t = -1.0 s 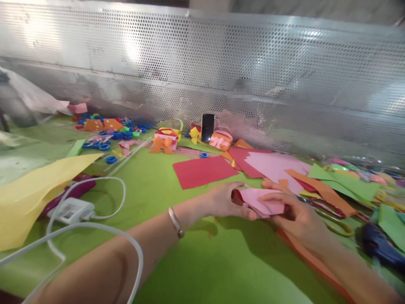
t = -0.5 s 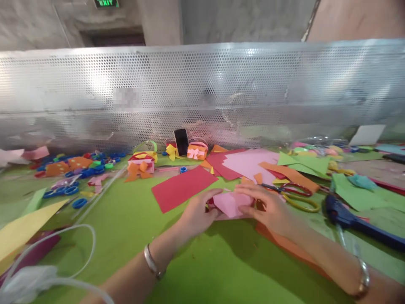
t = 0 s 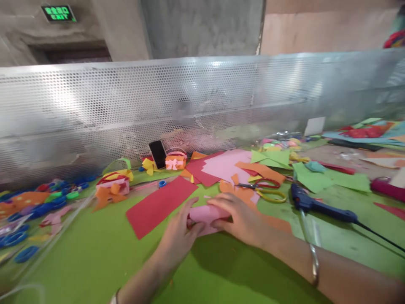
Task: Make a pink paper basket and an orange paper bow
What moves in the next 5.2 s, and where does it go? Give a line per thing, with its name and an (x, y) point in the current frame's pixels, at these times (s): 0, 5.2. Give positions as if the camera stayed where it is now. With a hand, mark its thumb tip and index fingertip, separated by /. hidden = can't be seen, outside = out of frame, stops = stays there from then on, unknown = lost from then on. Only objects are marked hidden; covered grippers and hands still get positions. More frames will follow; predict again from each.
pink paper basket: (208, 218) (177, 190)
red paper sheet: (159, 207) (205, 239)
left hand: (201, 223)/(196, 200) (183, 296)/(190, 253)
right hand: (213, 224)/(205, 204) outside

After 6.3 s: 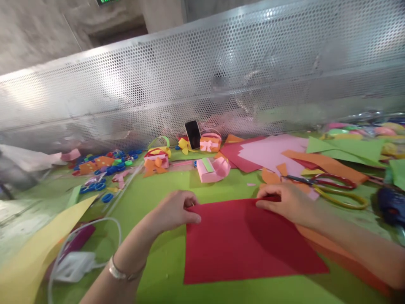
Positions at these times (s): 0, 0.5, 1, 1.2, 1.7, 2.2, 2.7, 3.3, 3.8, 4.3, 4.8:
red paper sheet: (247, 241) (230, 234) (228, 236) (240, 240) (242, 239) (242, 278) (248, 279) (231, 244) (232, 262) (236, 252) (238, 254)
left hand: (199, 219)/(195, 215) (193, 213)/(192, 214) (195, 215)/(190, 215) (197, 214)/(193, 212) (189, 213)/(198, 219) (184, 250)/(198, 243) (181, 257)/(201, 249) (190, 248)/(197, 221) outside/(210, 267) (205, 282)/(207, 296) (208, 284)/(204, 297)

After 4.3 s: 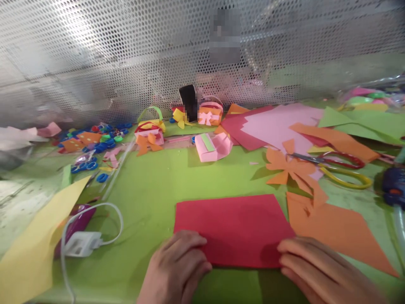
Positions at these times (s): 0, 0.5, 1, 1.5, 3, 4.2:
left hand: (204, 258)/(205, 266) (206, 255)/(203, 266) (205, 256)/(200, 266) (205, 255)/(200, 266) (208, 252)/(198, 260) outside/(246, 256)
right hand: (293, 271)/(278, 262) (281, 256)/(280, 259) (278, 258)/(282, 259) (276, 256)/(283, 259) (272, 249)/(281, 260) (310, 269)/(283, 252)

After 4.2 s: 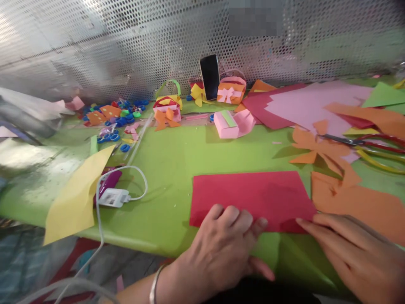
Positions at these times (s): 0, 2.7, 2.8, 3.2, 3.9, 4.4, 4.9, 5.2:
left hand: (271, 280)/(260, 221) (215, 232)/(219, 232) (218, 235)/(220, 230) (213, 236)/(218, 222) (220, 238)/(225, 220) (215, 248)/(212, 216) (213, 225)/(212, 216) (207, 221)/(209, 216)
right hand: (322, 239)/(295, 224) (323, 248)/(287, 225) (310, 247)/(272, 224) (241, 242)/(232, 223) (320, 248)/(304, 222) unknown

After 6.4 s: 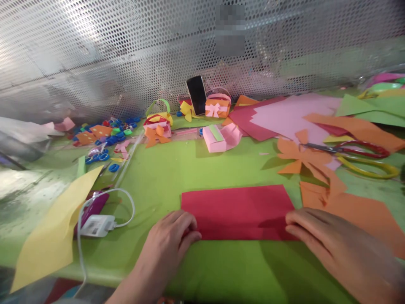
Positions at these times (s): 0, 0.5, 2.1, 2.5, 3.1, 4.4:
red paper sheet: (237, 213) (239, 216) (242, 217) (242, 216) (240, 212) (239, 202)
left hand: (195, 231)/(193, 237) (205, 233)/(211, 238) (214, 284)/(199, 227) (206, 245)/(203, 229) (199, 228)/(205, 232) (205, 214)/(220, 218)
right hand: (297, 230)/(290, 226) (309, 247)/(275, 228) unknown

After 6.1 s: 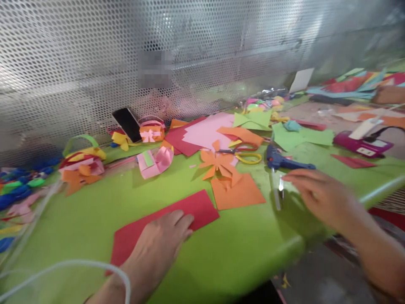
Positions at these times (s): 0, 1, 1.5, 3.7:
red paper sheet: (166, 225) (162, 240) (162, 240) (150, 227)
thin metal cutter blade: hidden hidden (171, 218) (199, 193)
left hand: (182, 228)/(187, 227) (186, 221)/(193, 211) (169, 209)/(172, 228) (173, 218)/(183, 198)

